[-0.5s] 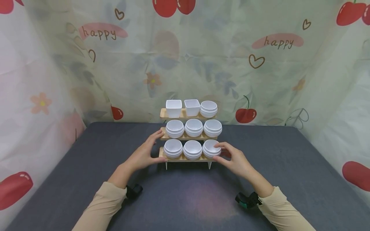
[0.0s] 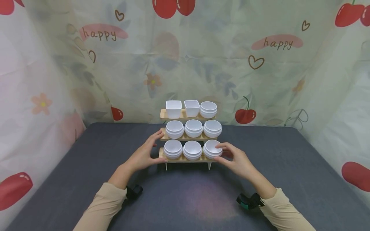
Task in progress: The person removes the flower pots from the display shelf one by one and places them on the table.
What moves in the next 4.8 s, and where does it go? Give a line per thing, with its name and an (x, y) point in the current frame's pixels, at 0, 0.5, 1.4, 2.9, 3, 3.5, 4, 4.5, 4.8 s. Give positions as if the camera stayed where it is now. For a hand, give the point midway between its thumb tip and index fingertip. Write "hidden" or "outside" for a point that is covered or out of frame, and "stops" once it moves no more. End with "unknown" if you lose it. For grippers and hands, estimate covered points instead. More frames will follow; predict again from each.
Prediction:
round white flower pot: (213, 149) (215, 148) (214, 149) (205, 163) (204, 164) (199, 169) (193, 172) (185, 176) (182, 176)
right hand: (214, 152) (216, 151) (216, 153) (208, 166) (208, 167) (202, 172) (196, 175) (189, 178) (186, 179)

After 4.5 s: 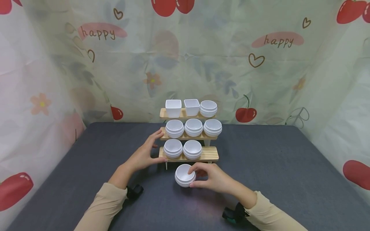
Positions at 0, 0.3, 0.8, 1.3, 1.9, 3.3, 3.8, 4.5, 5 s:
round white flower pot: (185, 175) (182, 176) (178, 176) (174, 177) (169, 177) (162, 177) stops
right hand: (189, 177) (186, 178) (182, 179) (178, 178) (173, 179) (167, 178) (167, 177) (174, 173) (185, 166)

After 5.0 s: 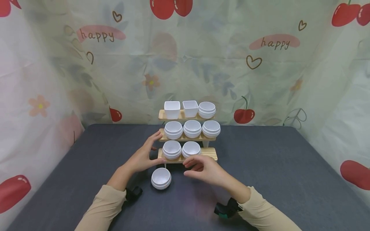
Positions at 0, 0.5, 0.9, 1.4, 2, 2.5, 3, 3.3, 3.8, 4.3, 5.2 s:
right hand: (184, 167) (195, 160) (202, 153) (200, 151) (197, 150) (195, 151) (195, 151) (195, 151) (196, 150) (196, 150) (199, 152)

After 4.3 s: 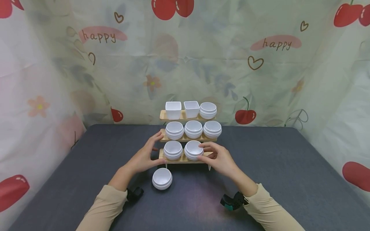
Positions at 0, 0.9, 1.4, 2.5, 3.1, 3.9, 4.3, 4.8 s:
round white flower pot: (194, 150) (195, 151) (196, 154) (195, 161) (194, 166) (189, 172) (187, 174) (186, 176)
right hand: (197, 151) (200, 153) (200, 155) (200, 161) (199, 165) (193, 171) (192, 172) (190, 174)

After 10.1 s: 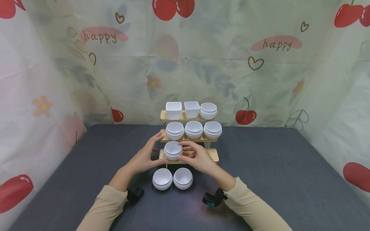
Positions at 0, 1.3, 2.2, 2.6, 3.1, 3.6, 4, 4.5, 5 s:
round white flower pot: (173, 151) (174, 152) (176, 152) (179, 151) (181, 152) (185, 153) (187, 153) (190, 153) (194, 155)
right hand: (178, 149) (178, 150) (181, 151) (184, 151) (187, 151) (190, 153) (193, 153) (196, 153) (200, 155)

